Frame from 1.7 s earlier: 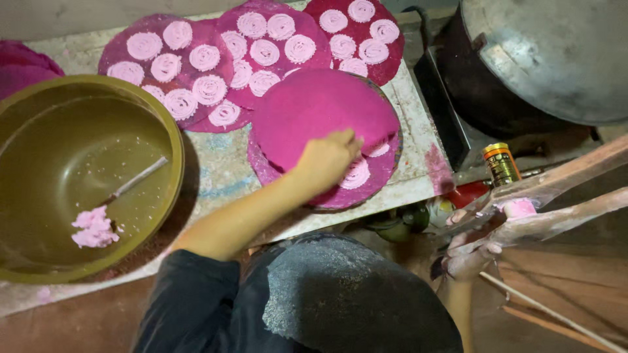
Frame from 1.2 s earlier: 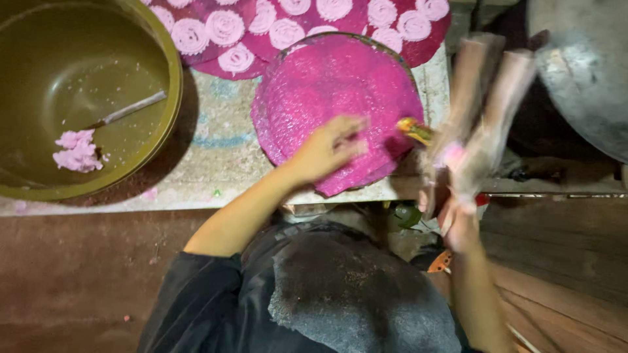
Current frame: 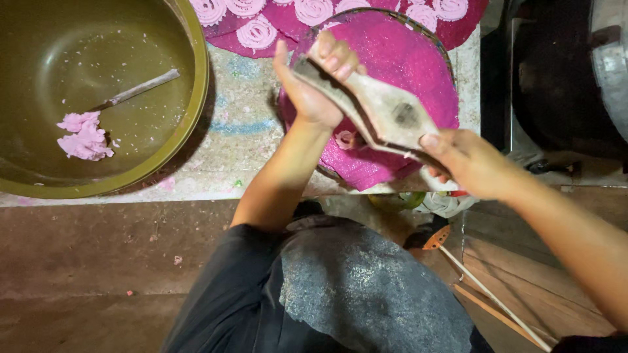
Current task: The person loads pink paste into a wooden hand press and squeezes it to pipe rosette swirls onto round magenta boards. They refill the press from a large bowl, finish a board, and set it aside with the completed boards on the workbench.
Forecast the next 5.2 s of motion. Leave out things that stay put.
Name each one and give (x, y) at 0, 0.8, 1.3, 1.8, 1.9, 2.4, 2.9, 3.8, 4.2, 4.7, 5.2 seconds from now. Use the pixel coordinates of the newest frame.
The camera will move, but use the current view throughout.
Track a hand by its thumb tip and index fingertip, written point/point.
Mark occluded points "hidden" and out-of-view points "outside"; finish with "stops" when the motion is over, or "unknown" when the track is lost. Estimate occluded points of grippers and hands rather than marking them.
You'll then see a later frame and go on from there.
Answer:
wooden hand press: (385, 113) (372, 99) (398, 82) (386, 71) (382, 68) (385, 64) (364, 75) (407, 101) (462, 146) (495, 158) (311, 216)
left hand: (276, 38)/(319, 55) (265, 8)/(310, 31) outside/(344, 16) outside outside (336, 89)/(339, 49) outside (320, 148)/(321, 131) (335, 158)/(335, 144) (332, 166)/(336, 159) (320, 220)/(332, 192)
right hand: (425, 137)/(431, 169) (413, 125)/(417, 158) (436, 110)/(435, 136) (422, 99)/(417, 124) (418, 98)/(412, 120) (418, 92)/(411, 113) (399, 101)/(385, 102) (440, 140)/(406, 137) (476, 199)/(436, 164) (502, 208)/(453, 181) (362, 232)/(363, 199)

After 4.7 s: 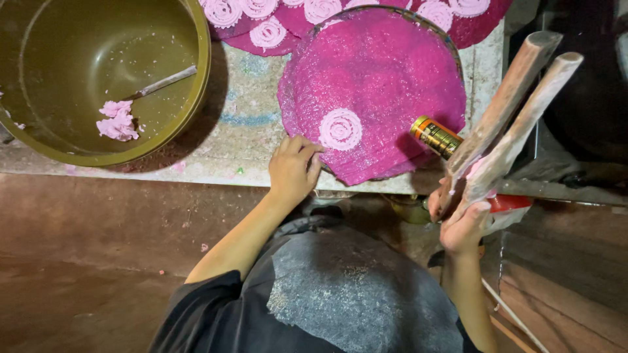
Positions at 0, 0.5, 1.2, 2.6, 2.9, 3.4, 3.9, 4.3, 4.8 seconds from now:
wooden hand press: (491, 157) (273, 200) outside outside outside outside outside outside outside
thin flat spatula: (159, 84) (159, 84) (159, 84) (165, 110) (139, 123) (122, 96) (64, 76) outside outside
lump of pink paste: (117, 121) (117, 121) (117, 121) (117, 121) (113, 129) (112, 96) (108, 78) (127, 128) (127, 128)
left hand: (317, 158)/(321, 151) (275, 202)/(285, 174) outside (2, 69)/outside outside outside (13, 91)/outside outside outside
right hand: (492, 212)/(447, 182) (325, 221)/(336, 190) (13, 225)/(53, 201) (169, 113)/(166, 109) (143, 132)/(145, 127) (103, 99)/(110, 95) (50, 80)/(44, 75) outside outside

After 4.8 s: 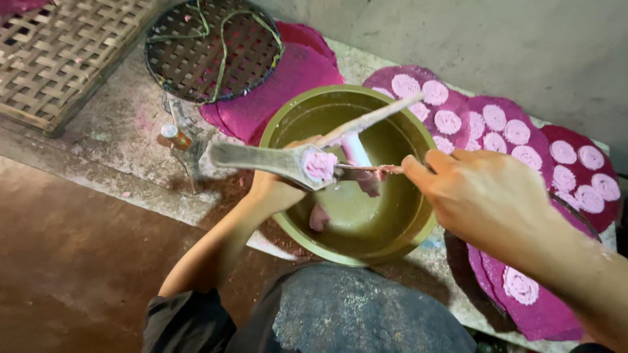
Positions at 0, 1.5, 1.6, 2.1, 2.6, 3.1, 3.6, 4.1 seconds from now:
wooden hand press: (319, 157) (363, 172) (432, 227) outside outside outside (595, 252) (608, 251)
thin flat spatula: (383, 170) (345, 223) stops
left hand: (324, 176)/(320, 141) (348, 206)/(353, 197) (397, 251)/(406, 249) outside/(574, 351) outside (599, 198)/(627, 198) (540, 175)/(551, 181) (551, 167)/(566, 176)
right hand: (435, 186)/(410, 161) (422, 211)/(413, 177) (510, 224)/(478, 180) outside outside outside/(609, 320) outside/(597, 311) outside/(613, 315)

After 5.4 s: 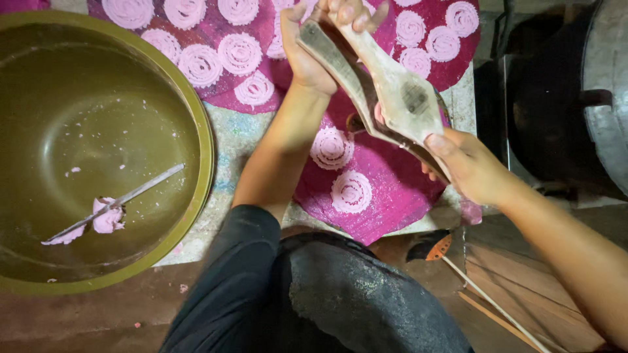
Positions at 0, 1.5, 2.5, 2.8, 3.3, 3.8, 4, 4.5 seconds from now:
wooden hand press: (397, 106) (410, 97) (407, 64) (417, 75) (408, 81) (423, 58) (442, 51) (506, 61)
left hand: (298, 6)/(333, 16) outside outside outside outside/(345, 2) (367, 23)/(387, 28) (389, 79)/(395, 70) (392, 68)/(395, 55)
right hand: (436, 139)/(426, 163) (445, 121)/(423, 150) (447, 95)/(441, 130) (458, 100)/(450, 139) (450, 104)/(445, 144) (458, 81)/(452, 115) (477, 79)/(462, 111) (537, 99)/(493, 116)

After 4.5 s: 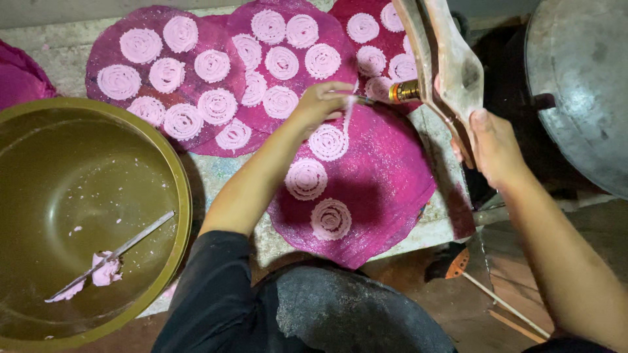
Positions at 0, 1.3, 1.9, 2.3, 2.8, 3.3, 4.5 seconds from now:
wooden hand press: (449, 80) (403, 113) (393, 107) (408, 94) (406, 93) (416, 94) (488, 175)
left hand: (352, 100)/(355, 87) (321, 30)/(353, 56) (318, 32)/(339, 54) (331, 12)/(356, 38) (329, 13)/(351, 36) (340, 17)/(360, 37) (382, 146)/(383, 130)
right hand: (483, 112)/(453, 131) (439, 133)/(435, 164) (426, 126)/(429, 152) (445, 120)/(445, 146) (439, 117)/(435, 140) (445, 112)/(444, 129) (500, 213)/(464, 212)

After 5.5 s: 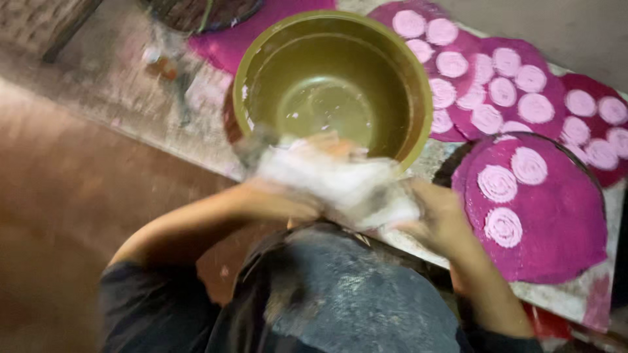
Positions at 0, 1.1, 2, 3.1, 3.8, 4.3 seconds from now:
wooden hand press: (334, 186) (315, 121) (278, 85) (259, 95) (263, 94) (262, 89)
thin flat spatula: hidden hidden hidden (335, 178) (353, 152) (342, 187)
lump of pink paste: (298, 152) (298, 152) (298, 152) (295, 158) (318, 142) (298, 167)
left hand: (334, 196)/(356, 177) (305, 154)/(313, 150) (291, 95)/(280, 61) (273, 96)/(258, 67) stops
right hand: (395, 225)/(404, 192) (382, 125)/(379, 77) (310, 115)/(286, 79) (363, 191)/(338, 170) (390, 165)/(364, 149) (373, 198)/(376, 202)

